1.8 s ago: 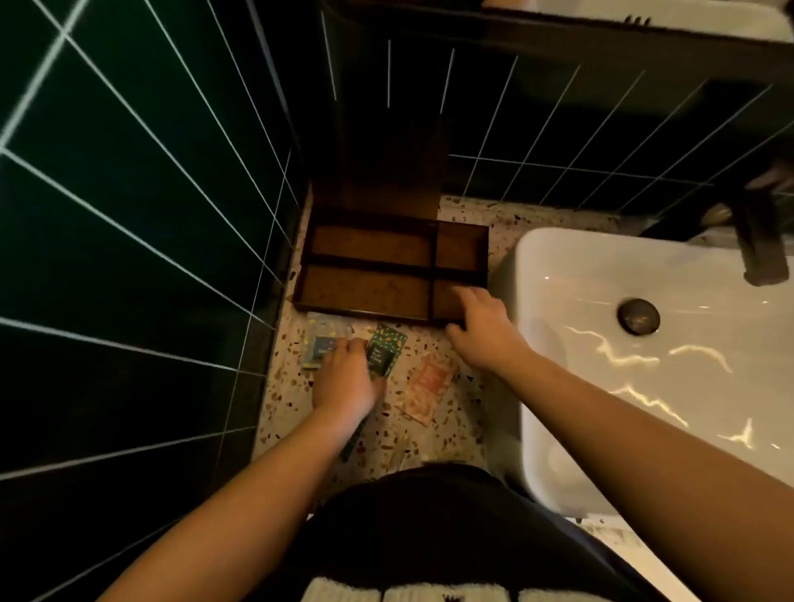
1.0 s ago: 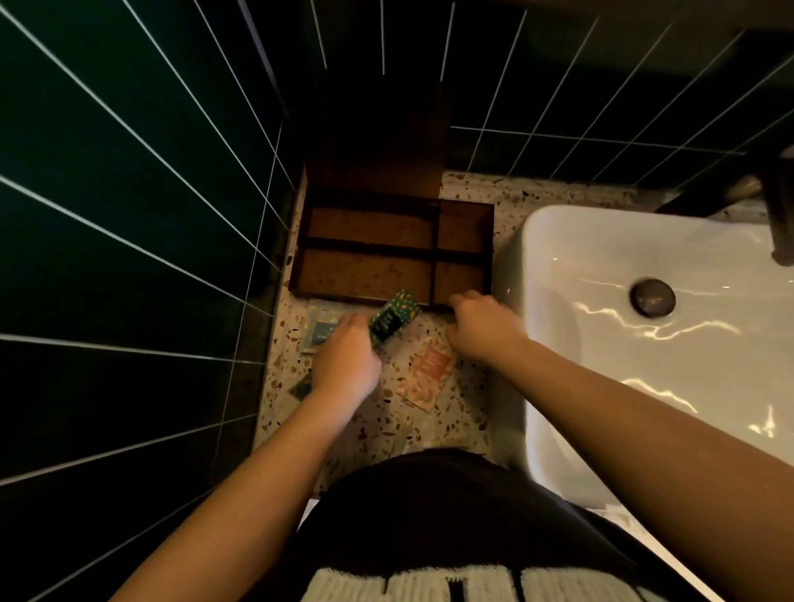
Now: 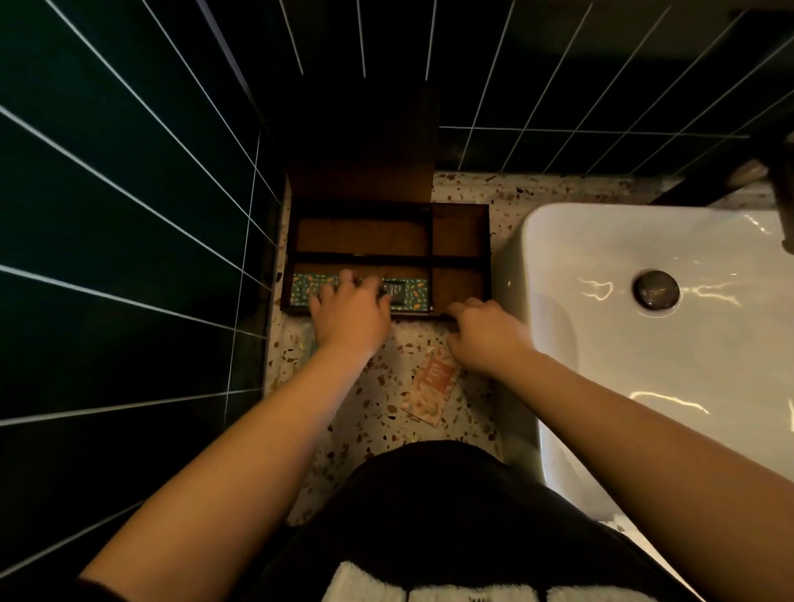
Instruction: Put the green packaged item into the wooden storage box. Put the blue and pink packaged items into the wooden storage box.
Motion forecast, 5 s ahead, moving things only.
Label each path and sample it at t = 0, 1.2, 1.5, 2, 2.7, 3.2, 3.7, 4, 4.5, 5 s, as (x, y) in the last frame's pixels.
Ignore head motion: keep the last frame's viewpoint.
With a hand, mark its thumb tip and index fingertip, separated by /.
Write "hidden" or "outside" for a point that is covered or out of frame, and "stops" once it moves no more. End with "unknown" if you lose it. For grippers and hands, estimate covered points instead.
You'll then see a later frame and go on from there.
green patterned long box: (360, 293) (363, 273) stops
blue square packet: hidden (326, 348) (328, 346) (333, 349) (325, 308) (313, 277) (317, 273) (318, 276) (317, 277) (315, 283)
pink flat packet: (432, 386) (425, 400) (425, 398) (422, 396) (403, 318) (368, 280) (364, 292) stops
left hand: (385, 296)/(375, 281) (340, 369)/(315, 336) (339, 373)/(314, 340) (332, 369)/(330, 361) (313, 334)/(314, 326) (308, 295)/(306, 289) (324, 289)/(323, 274) (336, 301)/(332, 272) (331, 298)/(322, 271) (372, 359)/(372, 354)
right hand: (454, 333)/(447, 310) (433, 415)/(416, 369) (445, 416)/(419, 376) (436, 399)/(418, 372) (413, 321)/(413, 329) (384, 273)/(368, 262) (382, 290)/(367, 269) (382, 317)/(372, 292) (379, 317)/(366, 290) (425, 388)/(414, 373)

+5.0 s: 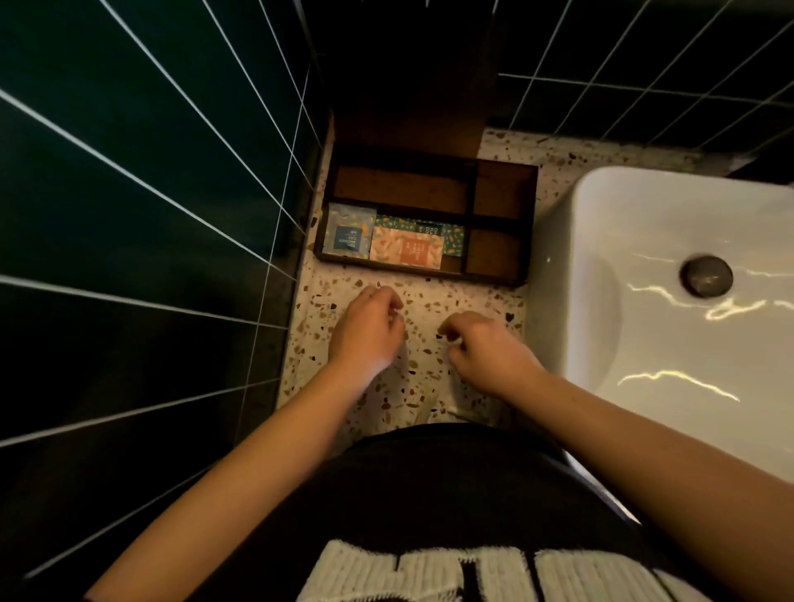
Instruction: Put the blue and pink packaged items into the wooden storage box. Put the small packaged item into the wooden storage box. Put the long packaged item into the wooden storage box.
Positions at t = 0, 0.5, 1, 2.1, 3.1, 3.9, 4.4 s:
small pale wrapped tube: (426, 411) (422, 428) (430, 421) (442, 239) (445, 247) stops
small pale wrapped tube: (466, 416) (457, 438) (465, 422) (461, 233) (455, 248) stops
left hand: (399, 312)/(399, 307) (429, 410)/(407, 403) (429, 404)/(415, 409) (444, 229)/(439, 227) (434, 239)/(439, 234) (641, 353)/(647, 356) outside
right hand: (450, 345)/(440, 330) (460, 436)/(450, 408) (463, 414)/(461, 407) (466, 201)/(469, 203) (462, 228)/(465, 212) (712, 363)/(703, 352) outside

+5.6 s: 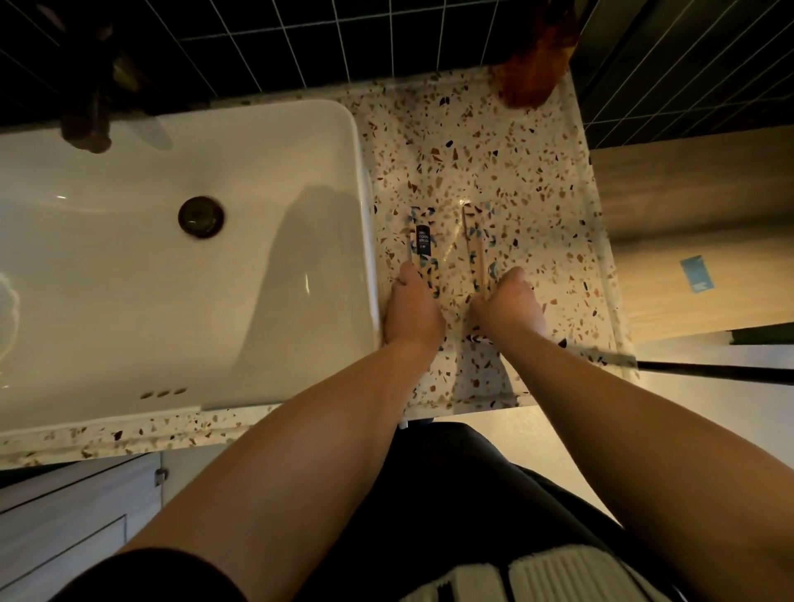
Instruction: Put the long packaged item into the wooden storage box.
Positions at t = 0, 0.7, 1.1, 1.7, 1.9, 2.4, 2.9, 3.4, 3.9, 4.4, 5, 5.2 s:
long patterned packet with dark label: (423, 263) (355, 252) (85, 252) outside outside outside outside outside outside outside stops
long beige patterned packet: (480, 267) (474, 244) (158, 237) outside outside outside outside outside outside outside outside outside
left hand: (430, 308)/(411, 271) (351, 289)/(358, 283) (73, 272)/(85, 282) outside outside outside outside outside outside outside stops
right hand: (480, 297)/(504, 289) (446, 274)/(447, 287) (175, 275)/(187, 266) outside outside outside outside outside outside outside outside outside

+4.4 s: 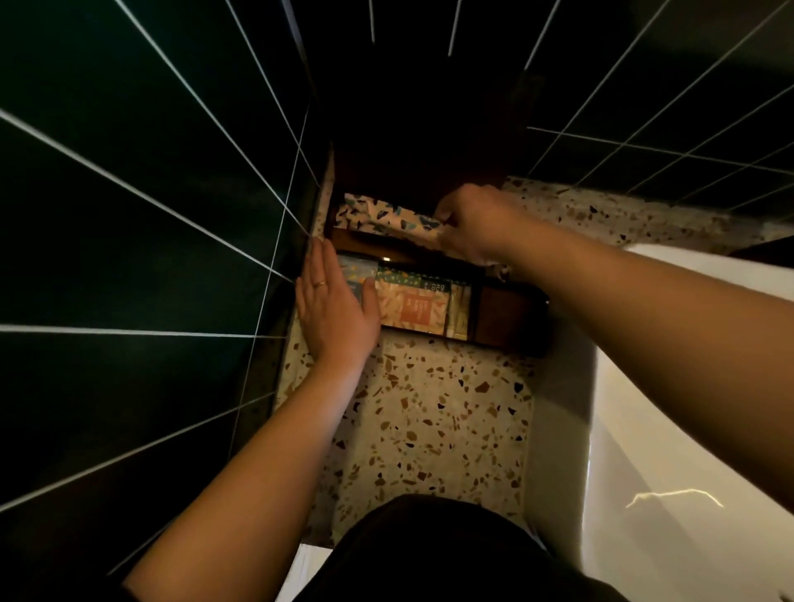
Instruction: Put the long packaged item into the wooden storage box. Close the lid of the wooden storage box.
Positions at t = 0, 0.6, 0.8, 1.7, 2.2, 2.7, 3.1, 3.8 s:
long beige patterned packet: (424, 231) (399, 242) (400, 241) (418, 250) (418, 250) hidden hidden hidden
dark wooden box lid: (424, 134) (424, 134) (424, 134) (429, 139) (428, 152) (406, 237) (407, 269) (401, 273)
left hand: (368, 278)/(322, 240) (365, 276)/(322, 242) (364, 278)/(321, 241) (372, 181)/(333, 144) (318, 152)/(316, 136) (303, 223)/(320, 211) (344, 274)/(326, 235) (396, 321)/(380, 274)
right hand: (435, 234)/(436, 205) (425, 247)/(420, 227) (432, 247)/(420, 229) (490, 199)/(512, 158) (518, 195)/(519, 171) (496, 259)/(494, 257) (486, 290)/(483, 294) (492, 296)/(479, 294)

